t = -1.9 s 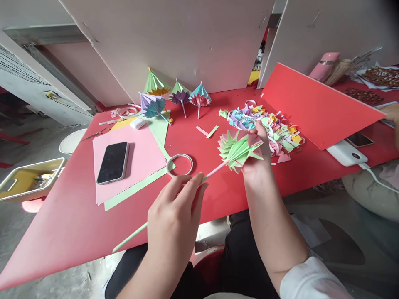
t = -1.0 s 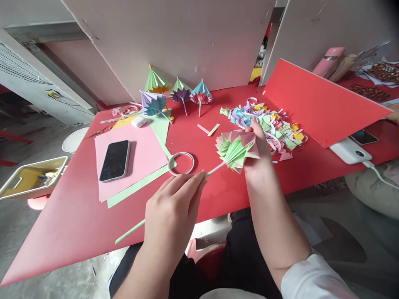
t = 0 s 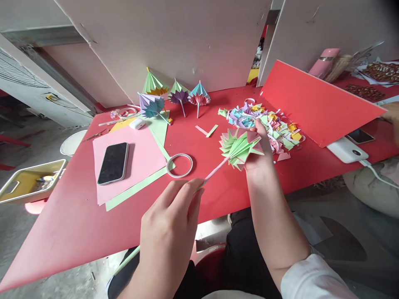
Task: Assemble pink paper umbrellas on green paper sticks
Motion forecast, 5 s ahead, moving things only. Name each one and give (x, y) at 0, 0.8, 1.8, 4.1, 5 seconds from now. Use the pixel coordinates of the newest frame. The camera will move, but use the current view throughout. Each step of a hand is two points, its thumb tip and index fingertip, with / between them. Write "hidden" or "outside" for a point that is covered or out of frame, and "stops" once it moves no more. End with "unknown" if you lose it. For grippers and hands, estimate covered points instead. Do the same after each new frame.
pink and green pleated paper umbrella canopy: (241, 148) (242, 147) (229, 153) stops
green paper stick with pink end: (188, 196) (187, 200) (192, 176) (196, 181) (195, 180)
left hand: (197, 193)/(202, 187) (195, 196)/(201, 189) (210, 171)/(210, 177) (210, 175)/(209, 175) (213, 175)/(209, 177)
right hand: (260, 117)/(254, 134) (264, 115)/(257, 134) (249, 118)/(244, 137) (245, 121)/(239, 139) (249, 120)/(243, 138)

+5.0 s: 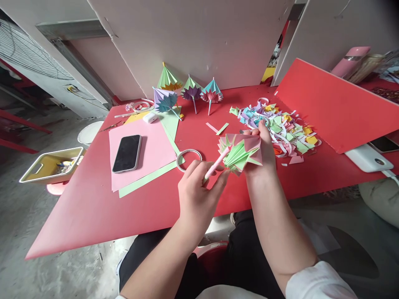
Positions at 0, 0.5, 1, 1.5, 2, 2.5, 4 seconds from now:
pink and green pleated paper umbrella canopy: (240, 153) (239, 154) (238, 154) (239, 153) (237, 154) (240, 151) (249, 149)
green paper stick with pink end: (208, 175) (210, 177) (200, 173) (205, 178) (217, 182) (209, 184) (185, 175)
left hand: (226, 172)/(222, 173) (229, 173)/(223, 177) (223, 175)/(212, 176) (215, 170)/(219, 168) (212, 172)/(219, 169) (216, 172)/(221, 171) (204, 174)/(207, 169)
right hand: (266, 119)/(257, 137) (265, 119)/(256, 138) (266, 118)/(257, 138) (268, 118)/(257, 138) (268, 118)/(256, 138) (267, 119)/(258, 137) (275, 117)/(267, 135)

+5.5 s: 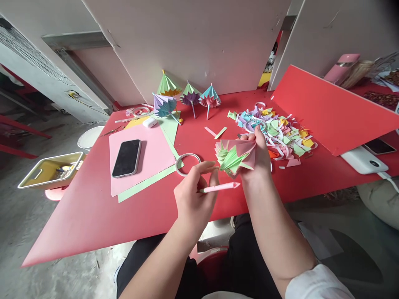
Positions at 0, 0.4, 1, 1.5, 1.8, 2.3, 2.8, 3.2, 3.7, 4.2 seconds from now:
pink and green pleated paper umbrella canopy: (235, 156) (233, 157) (246, 153) (252, 152) stops
green paper stick with pink end: (204, 190) (207, 187) (178, 166) (179, 185) (179, 186) (177, 187) (175, 189) (175, 191) (169, 202) (172, 198)
left hand: (216, 175)/(216, 170) (217, 173)/(218, 175) (200, 177)/(195, 156) (196, 183)/(208, 169) (197, 184)/(208, 170) (196, 183)/(206, 170) (195, 185)/(205, 173) (195, 184)/(203, 173) (191, 193)/(201, 181) (195, 188)/(203, 176)
right hand: (260, 124)/(252, 142) (259, 124)/(252, 143) (266, 123)/(261, 140) (270, 123)/(265, 140) (271, 122)/(265, 140) (271, 121)/(264, 139) (273, 121)/(267, 138) (275, 122)/(269, 139) stops

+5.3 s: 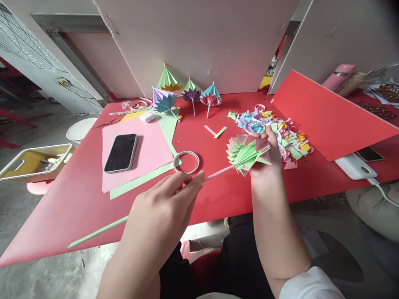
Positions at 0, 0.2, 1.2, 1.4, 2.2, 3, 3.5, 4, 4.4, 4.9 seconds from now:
pink and green pleated paper umbrella canopy: (247, 154) (247, 155) (249, 154) (248, 154) (246, 155) (246, 155) (245, 154) (237, 155) stops
green paper stick with pink end: (168, 199) (169, 198) (170, 199) (170, 196) (176, 195) (187, 203) (194, 193) (209, 181) (212, 179) (212, 177)
left hand: (193, 188)/(201, 178) (194, 190)/(203, 180) (193, 192)/(205, 180) (193, 189)/(203, 177) (195, 188)/(206, 176) (198, 194)/(218, 177) (215, 184)/(220, 177) (218, 179)/(217, 177) (220, 177)/(218, 176) (214, 179)/(217, 177)
right hand: (271, 126)/(265, 141) (272, 124)/(265, 141) (274, 122)/(264, 140) (273, 123)/(264, 140) (268, 124)/(262, 140) (272, 124)/(264, 140) (271, 122)/(262, 140) (259, 123)/(253, 141) stops

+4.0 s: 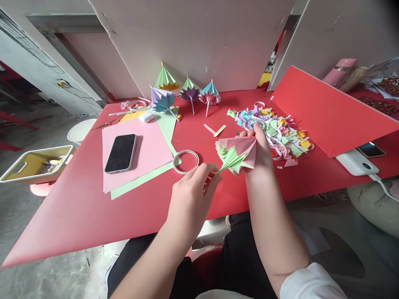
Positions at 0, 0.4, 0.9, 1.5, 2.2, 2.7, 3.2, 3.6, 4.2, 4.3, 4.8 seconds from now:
green paper stick with pink end: (209, 179) (212, 178) (212, 176) (214, 171) (214, 173) (216, 174) (219, 172) (211, 177) (217, 171) (219, 171) (220, 173)
left hand: (218, 178)/(216, 175) (219, 176)/(218, 174) (214, 178)/(217, 176) (211, 175)/(216, 176) (215, 177)/(215, 176) (216, 174)/(217, 172) (222, 172)/(221, 176) (213, 175)/(216, 182) (221, 174)/(212, 169) stops
right hand: (258, 120)/(253, 138) (257, 121)/(252, 139) (256, 122)/(251, 138) (254, 122)/(249, 139) (253, 122)/(248, 139) (249, 123)/(243, 139) (250, 121)/(242, 139) (268, 120)/(241, 118) (260, 120)/(246, 121) (262, 119)/(246, 117) (261, 119)/(247, 123)

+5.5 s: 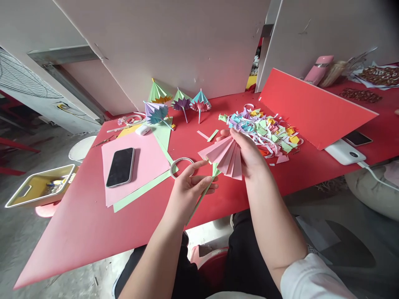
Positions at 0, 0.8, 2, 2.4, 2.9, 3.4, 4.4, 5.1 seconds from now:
pink and green pleated paper umbrella canopy: (224, 156) (223, 159) (222, 161) (221, 163) (215, 164) (214, 162) (190, 165) (176, 144)
green paper stick with pink end: (209, 185) (210, 185) (216, 191) (218, 191) (210, 194) (207, 192) (179, 198) (158, 147)
left hand: (213, 176)/(208, 163) (215, 176)/(209, 179) (218, 180)/(224, 186) (220, 180)/(228, 188) (217, 180)/(220, 190) (213, 182)/(214, 192) (187, 183)/(188, 193) (165, 148)/(163, 150)
right hand: (234, 127)/(224, 132) (234, 127)/(228, 137) (227, 131)/(225, 143) (225, 130)/(225, 144) (219, 130)/(220, 145) (218, 127)/(219, 144) (219, 127)/(209, 131) (210, 140)/(208, 136)

